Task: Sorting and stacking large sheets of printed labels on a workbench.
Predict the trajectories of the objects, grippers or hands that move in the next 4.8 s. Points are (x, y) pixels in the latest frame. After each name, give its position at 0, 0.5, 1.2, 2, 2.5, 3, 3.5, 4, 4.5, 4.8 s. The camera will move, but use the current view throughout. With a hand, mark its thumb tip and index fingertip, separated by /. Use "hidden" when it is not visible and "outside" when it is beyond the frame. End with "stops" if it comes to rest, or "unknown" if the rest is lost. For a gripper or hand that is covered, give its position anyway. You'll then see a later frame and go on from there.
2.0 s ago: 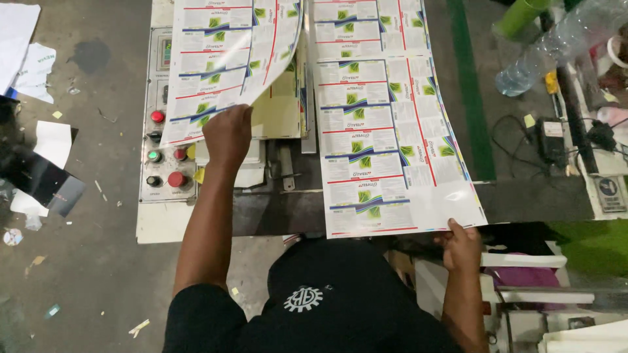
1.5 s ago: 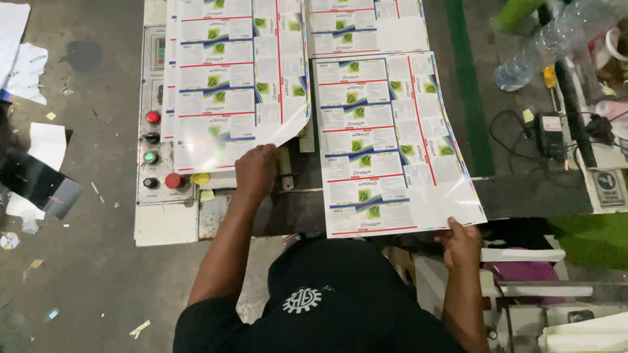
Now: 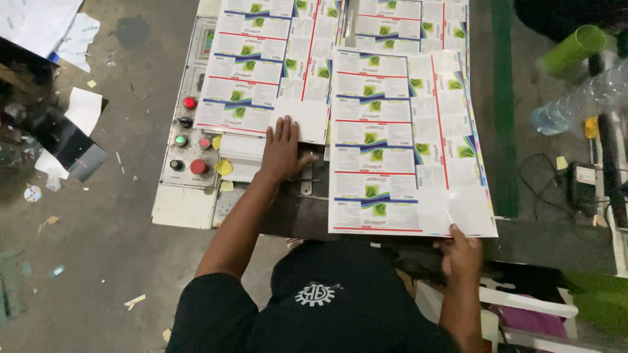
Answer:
printed label sheet: (404, 140) (423, 153) (446, 139) (432, 16) stops
printed label sheet: (272, 61) (270, 66) (282, 87) (290, 100) (341, 129) (404, 137) (420, 151) (419, 151) (423, 141) (419, 123)
printed label sheet: hidden hidden hidden (270, 53) (270, 53) (270, 53) (277, 64) (297, 74) (299, 86) (297, 86)
left hand: (314, 153)/(295, 121) (281, 123)/(281, 125) (308, 154)/(307, 151) (323, 160)/(323, 154) (384, 220)/(385, 203) (319, 155)/(298, 121) (286, 132)/(288, 132) (302, 133)/(300, 129) (294, 138)/(293, 132) (293, 136)/(292, 130)
right hand: (453, 225)/(453, 217) (464, 239)/(465, 229) (457, 241)/(458, 234) (451, 215)/(456, 206) (394, 207)/(390, 196) (448, 219)/(449, 212) (459, 236)/(462, 228) (456, 235)/(459, 225) (454, 226)/(453, 219) (449, 204)/(447, 198)

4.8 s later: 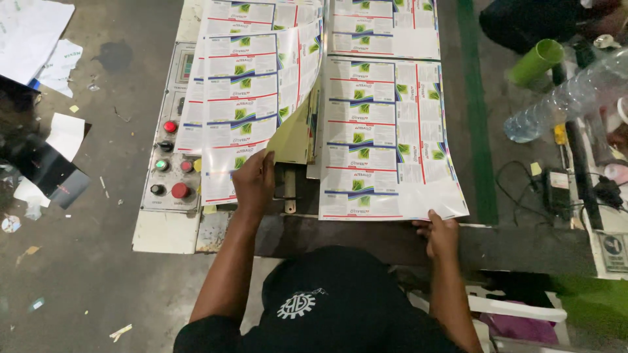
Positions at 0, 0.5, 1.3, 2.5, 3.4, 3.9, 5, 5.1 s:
printed label sheet: (389, 137) (383, 38) (383, 38) (383, 38) (383, 38) hidden hidden hidden
printed label sheet: (263, 110) (260, 113) (338, 139) (399, 149) (393, 105) (379, 9) stops
printed label sheet: (257, 15) (257, 15) (257, 15) (257, 15) (268, 97) (275, 85) (388, 129) (392, 134)
left hand: (271, 154)/(270, 149) (301, 175)/(300, 169) (310, 177)/(300, 156) (279, 160)/(282, 145) (278, 158)/(276, 150) (291, 165)/(289, 156) (291, 164)/(280, 139) (282, 161)/(280, 142)
right hand: (431, 211)/(429, 205) (420, 204)/(421, 195) (415, 199)/(416, 190) (459, 227)/(461, 220) (437, 177)/(436, 173) (426, 158)/(428, 152) (453, 215)/(453, 208) (456, 219)/(456, 214)

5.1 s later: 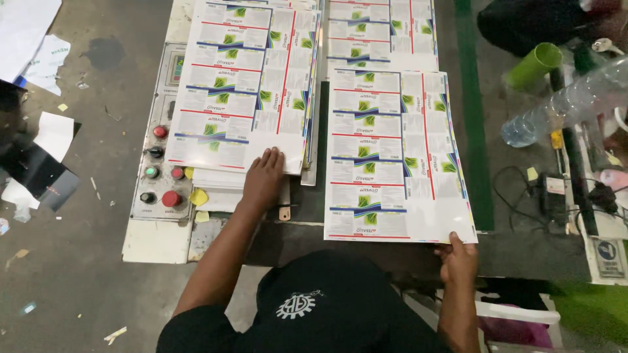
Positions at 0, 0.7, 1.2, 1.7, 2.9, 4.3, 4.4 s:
printed label sheet: (394, 154) (387, 134) (372, 91) (372, 91) (372, 91) hidden hidden
printed label sheet: (245, 86) (255, 106) (278, 134) (303, 150) (393, 168) (338, 124) (338, 124)
printed label sheet: hidden hidden (229, 46) (229, 46) (222, 87) (263, 203) (271, 199)
left hand: (279, 170)/(278, 152) (281, 163)/(279, 158) (329, 195)/(327, 191) (340, 218)/(341, 205) (263, 139)/(258, 141) (365, 242)/(365, 236) (355, 237)/(355, 224)
right hand: (453, 231)/(453, 226) (437, 206)/(437, 199) (397, 216)/(396, 206) (379, 211)/(379, 202) (461, 247)/(462, 239) (371, 232)/(368, 221) (375, 232)/(373, 225)

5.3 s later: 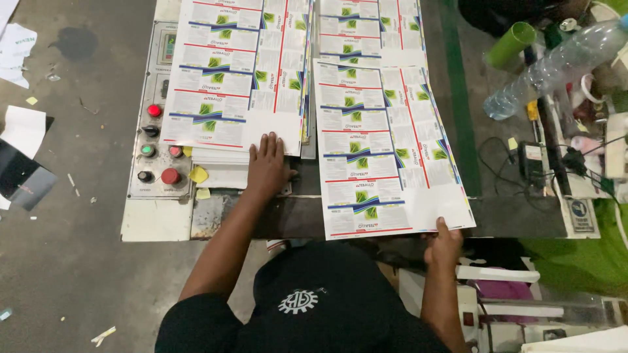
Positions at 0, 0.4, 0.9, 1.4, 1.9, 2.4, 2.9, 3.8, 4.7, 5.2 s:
printed label sheet: (388, 149) (393, 150) (386, 122) (370, 7) (370, 7) (370, 7) (370, 7) (370, 7) hidden hidden
printed label sheet: (238, 69) (238, 69) (246, 70) (262, 52) (308, 110) (384, 121) (394, 133) (380, 102) (382, 16) (382, 16)
printed label sheet: hidden hidden outside outside outside outside (238, 67) (235, 113) (350, 127) (393, 146)
printed label sheet: hidden hidden hidden hidden hidden hidden hidden (235, 3) (235, 3) (243, 75)
left hand: (293, 171)/(279, 138) (269, 155)/(273, 139) (265, 146)/(264, 143) (275, 154)/(273, 149) (364, 195)/(364, 189) (285, 148)/(259, 117) (249, 117)/(247, 115) (279, 154)/(278, 150) (284, 136)/(281, 124) (272, 171)/(263, 141)
right hand: (440, 218)/(445, 209) (443, 220)/(449, 212) (426, 194)/(426, 188) (410, 169)/(419, 161) (361, 196)/(355, 192) (423, 206)/(423, 198) (425, 214)/(426, 208) (401, 179)/(398, 179) (408, 206)/(406, 202) (436, 225)/(436, 219)

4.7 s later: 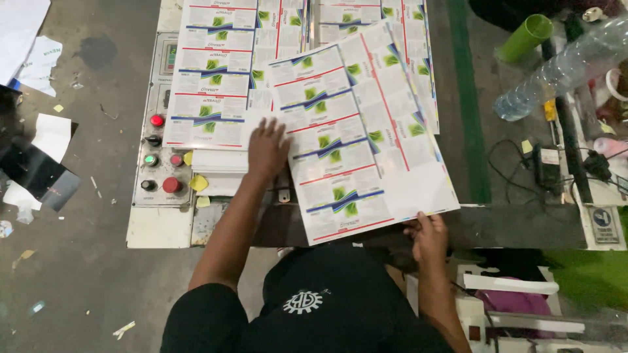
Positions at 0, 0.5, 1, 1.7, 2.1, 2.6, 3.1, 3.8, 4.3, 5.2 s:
printed label sheet: (358, 132) (403, 151) (397, 154) (387, 128) (379, 92) (362, 18) (362, 18) (362, 18) (362, 18) hidden
printed label sheet: (234, 64) (246, 86) (253, 74) (233, 116) (235, 120) (275, 119) (339, 122) (375, 142) (384, 125) (365, 61)
printed label sheet: hidden hidden hidden (227, 15) (227, 15) (227, 15) (227, 15) (205, 45) (250, 78) (347, 146)
left hand: (291, 143)/(288, 130) (280, 177)/(271, 147) (265, 134)/(261, 135) (283, 163)/(280, 160) (286, 169)/(284, 165) (340, 193)/(341, 180) (275, 150)/(252, 117) (219, 104)/(221, 93) (257, 157)/(261, 146) (369, 224)/(367, 205)
right hand: (419, 213)/(417, 209) (450, 232)/(449, 226) (446, 234)/(445, 229) (429, 205)/(427, 202) (421, 162)/(419, 162) (352, 185)/(338, 190) (417, 194)/(420, 185) (438, 224)/(441, 215) (422, 205)/(422, 199) (371, 207)/(365, 200)

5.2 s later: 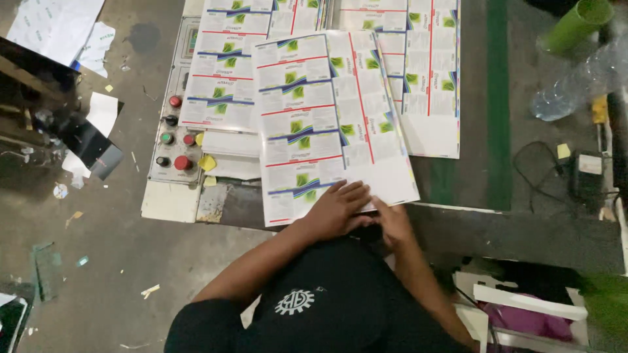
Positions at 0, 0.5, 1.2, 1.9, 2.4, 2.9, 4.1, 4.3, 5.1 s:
printed label sheet: (332, 126) (390, 124) (374, 140) (371, 113) (380, 69) (380, 69) (380, 69) (380, 69) hidden
printed label sheet: (240, 51) (240, 51) (227, 62) (249, 65) (273, 102) (337, 132) (390, 147) (388, 145) (380, 90)
printed label sheet: hidden hidden hidden hidden (195, 17) (195, 17) (211, 38) (219, 45) (227, 72)
left hand: (363, 214)/(364, 194) (286, 150)/(265, 115) (245, 109)/(247, 108) (257, 137)/(257, 133) (304, 182)/(306, 171) (302, 148)/(301, 146) (252, 105)/(248, 108) (225, 98)/(228, 97) (284, 159)/(284, 149)
right hand: (376, 198)/(371, 191) (440, 218)/(445, 209) (431, 242)/(436, 232) (420, 202)/(422, 196) (390, 205)/(391, 195) (399, 212)/(401, 203) (440, 240)/(444, 231) (438, 238)/(440, 230) (393, 207)/(399, 195)

